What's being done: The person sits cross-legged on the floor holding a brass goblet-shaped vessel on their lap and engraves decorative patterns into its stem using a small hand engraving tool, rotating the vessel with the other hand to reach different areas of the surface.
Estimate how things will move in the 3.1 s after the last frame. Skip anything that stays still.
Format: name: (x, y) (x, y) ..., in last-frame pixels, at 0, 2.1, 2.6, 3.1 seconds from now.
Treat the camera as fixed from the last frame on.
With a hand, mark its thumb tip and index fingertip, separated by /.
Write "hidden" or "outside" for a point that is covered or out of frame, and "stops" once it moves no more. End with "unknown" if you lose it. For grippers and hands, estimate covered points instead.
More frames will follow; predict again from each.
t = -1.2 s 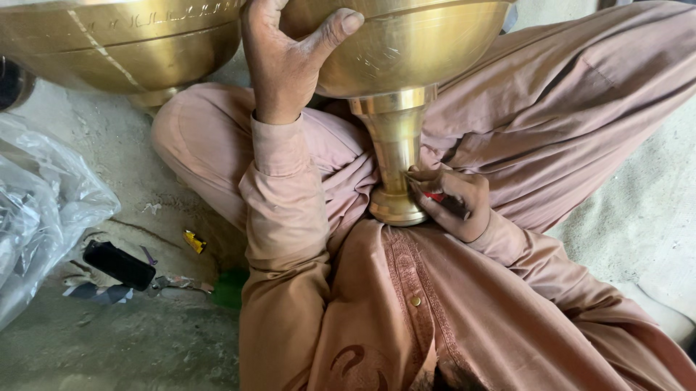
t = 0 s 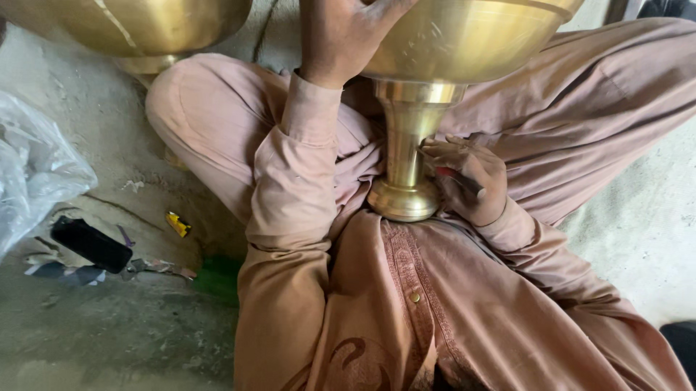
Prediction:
brass goblet-shaped vessel: hidden (474, 40) (467, 54) (465, 52)
red and black engraving tool: (455, 177) (500, 166) (493, 168) (506, 184)
right hand: (439, 166)/(440, 160) (471, 170)/(477, 164) (464, 166)/(475, 164) (479, 167)/(491, 170)

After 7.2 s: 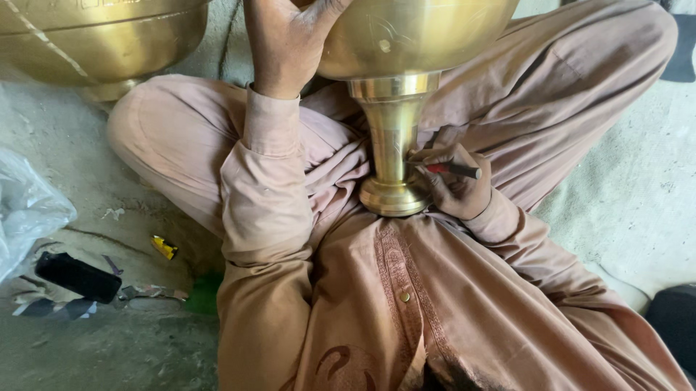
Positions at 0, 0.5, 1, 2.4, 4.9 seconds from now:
brass goblet-shaped vessel: hidden (395, 61) (362, 67) (413, 46) hidden
red and black engraving tool: (447, 168) (447, 176) (446, 160) (479, 143) (443, 170)
right hand: (425, 168)/(428, 161) (425, 178)/(427, 172) (420, 161)/(427, 157) (459, 147)/(464, 141) (422, 160)/(422, 151)

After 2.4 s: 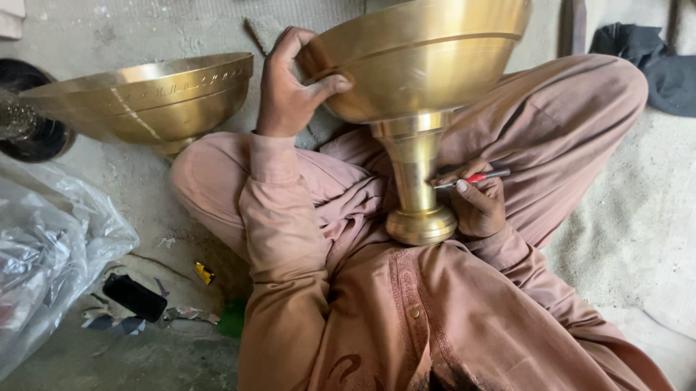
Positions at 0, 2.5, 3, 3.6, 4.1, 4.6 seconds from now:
brass goblet-shaped vessel: (407, 98) hidden hidden (358, 62) (347, 59) (350, 61)
red and black engraving tool: (478, 177) (443, 202) (435, 212) (457, 143) (420, 159) (418, 151)
right hand: (460, 181)/(464, 176) (424, 193)/(423, 185) (421, 204)/(420, 196) (434, 139)/(434, 126) (397, 140)/(396, 133) (400, 141)/(401, 129)

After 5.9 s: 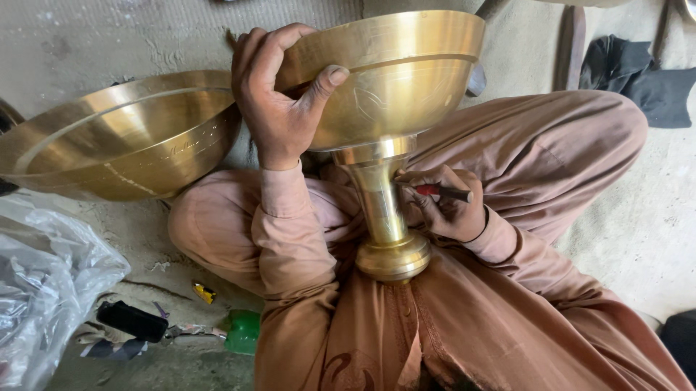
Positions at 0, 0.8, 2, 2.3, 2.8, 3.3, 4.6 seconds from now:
brass goblet-shaped vessel: (373, 119) (379, 120) (393, 137) (389, 140) (389, 143) (386, 145) (377, 140)
red and black engraving tool: (437, 190) (446, 192) (454, 217) (458, 211) (456, 216) (451, 226) (438, 212)
left hand: (350, 72)/(308, 34) (343, 76)/(303, 38) (414, 70)/(364, 33) (415, 71)/(365, 35) (419, 74)/(369, 39) (419, 74)/(371, 38) (378, 67)/(338, 29)
right hand: (420, 195)/(432, 169) (420, 200)/(422, 196) (432, 206)/(442, 205) (430, 195)/(439, 193) (429, 206)/(437, 204) (431, 221)/(432, 215) (415, 198)/(412, 196)

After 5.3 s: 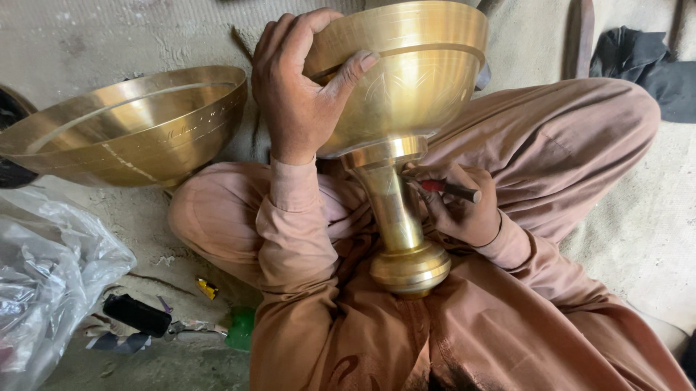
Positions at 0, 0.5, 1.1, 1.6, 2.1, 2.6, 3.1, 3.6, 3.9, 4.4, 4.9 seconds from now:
brass goblet-shaped vessel: (381, 122) (387, 121) (393, 122) (395, 121) (398, 120) (412, 114) (411, 110) (409, 114) (406, 118) stops
red and black engraving tool: (442, 188) (444, 187) (449, 190) (456, 194) (453, 184) (452, 224) (469, 201) (467, 198) (470, 198) (461, 216) (451, 234)
left hand: (378, 55)/(335, 18) (378, 59)/(337, 22) (377, 61)/(335, 31) (370, 65)/(332, 36) (492, 37)/outside (342, 41)/(324, 42) (339, 53)/(322, 57) (338, 55)/(321, 66) (339, 57)/(322, 67) (343, 59)/(326, 69) (345, 59)/(327, 69)
right hand: (428, 189)/(427, 181) (425, 193)/(427, 188) (426, 197)/(430, 196) (429, 202)/(432, 198) (446, 188)/(445, 184) (434, 243)/(438, 241) (446, 188)/(458, 185) (443, 179)/(449, 182) (444, 177)/(450, 178) (437, 204)/(435, 194) (430, 223)/(427, 219)

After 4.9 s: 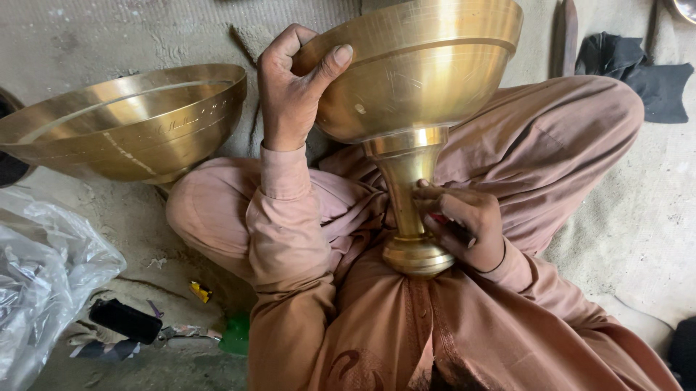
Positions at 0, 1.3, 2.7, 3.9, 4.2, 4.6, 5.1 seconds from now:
brass goblet-shaped vessel: (402, 111) (386, 108) (388, 112) (385, 109) (384, 111) (387, 112) (391, 112)
red and black engraving tool: (449, 225) (439, 183) (444, 182) (444, 189) (446, 183) stops
left hand: (347, 51)/(328, 62) (344, 47)/(306, 31) (309, 70)/(281, 53) (341, 51)/(303, 36) (348, 54)/(303, 38) (345, 60)/(309, 42) (333, 66)/(298, 54)
right hand: (428, 215)/(426, 210) (419, 165)/(423, 159) (426, 189)/(425, 185) (424, 175)/(421, 173) (426, 173)/(432, 167) (430, 184)/(432, 175) (426, 191)/(429, 185)

